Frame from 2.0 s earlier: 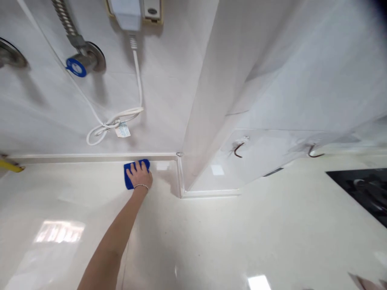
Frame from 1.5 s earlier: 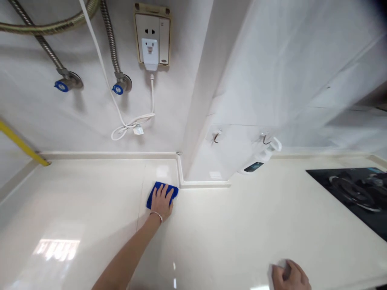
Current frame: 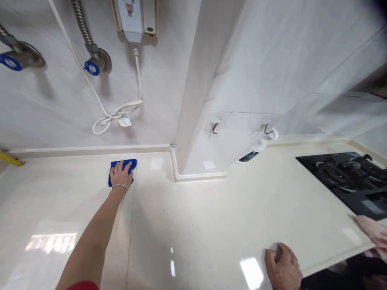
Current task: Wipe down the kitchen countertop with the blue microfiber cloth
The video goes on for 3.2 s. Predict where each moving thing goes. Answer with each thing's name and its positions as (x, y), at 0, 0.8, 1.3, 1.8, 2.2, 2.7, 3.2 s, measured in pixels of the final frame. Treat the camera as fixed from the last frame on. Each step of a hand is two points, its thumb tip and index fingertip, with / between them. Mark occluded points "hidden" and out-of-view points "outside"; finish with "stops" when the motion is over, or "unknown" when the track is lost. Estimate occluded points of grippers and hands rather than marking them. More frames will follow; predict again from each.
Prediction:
blue microfiber cloth: (122, 172) (180, 222) (221, 210) (165, 190) (84, 212) outside (131, 265)
left hand: (131, 170)/(130, 163) (193, 232)/(193, 215) (231, 223)/(235, 214) (171, 194)/(175, 186) (96, 204)/(92, 196) outside/(32, 278) (148, 266)/(147, 244)

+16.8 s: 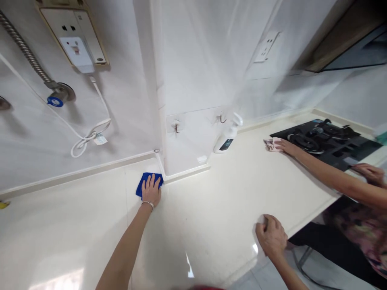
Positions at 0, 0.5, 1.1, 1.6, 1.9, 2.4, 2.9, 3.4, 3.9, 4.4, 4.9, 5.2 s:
blue microfiber cloth: (149, 184) (170, 222) outside outside outside outside outside outside (164, 226) (169, 219) (172, 240) (155, 226)
left hand: (159, 188)/(159, 178) (184, 218)/(184, 206) (151, 196)/(153, 184) (159, 206)/(162, 195) (196, 226)/(205, 216) (238, 274)/(258, 275) (235, 261)/(259, 265) (157, 198)/(148, 182) (178, 216)/(175, 204) (183, 213)/(180, 197) (184, 243)/(188, 228) (166, 228)/(170, 215)
right hand: (263, 224)/(265, 215) (263, 224)/(264, 215) (186, 247)/(180, 229) outside/(154, 259) outside/(160, 270) unknown

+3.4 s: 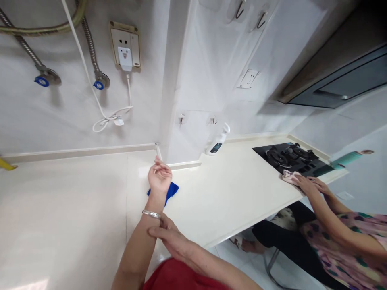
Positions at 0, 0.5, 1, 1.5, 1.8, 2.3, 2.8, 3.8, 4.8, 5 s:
blue microfiber cloth: (166, 192) (164, 186) (165, 188) (166, 205) (153, 194) (150, 189) (146, 208) (147, 176) (148, 161) (148, 161)
left hand: (161, 166)/(156, 154) (171, 192)/(169, 184) (174, 195)/(173, 182) (172, 217)/(177, 206) (159, 204)/(163, 195) (158, 196)/(160, 185) (152, 217)/(157, 206) (154, 182)/(156, 174) (137, 148)/(138, 144) (118, 140)/(123, 133)
right hand: (151, 232)/(148, 219) (212, 207)/(211, 202) (220, 209)/(219, 200) stops

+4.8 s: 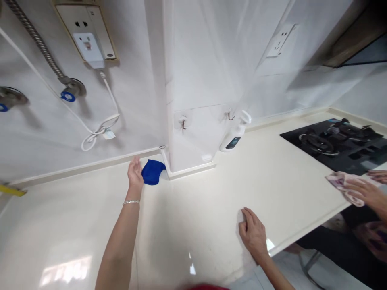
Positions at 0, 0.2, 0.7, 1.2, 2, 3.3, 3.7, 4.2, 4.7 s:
blue microfiber cloth: (152, 172) (152, 172) (152, 172) (152, 172) (152, 169) (160, 216) (159, 203) (155, 193) (156, 214)
left hand: (135, 161)/(138, 154) (106, 162)/(111, 151) outside/(56, 211) unknown

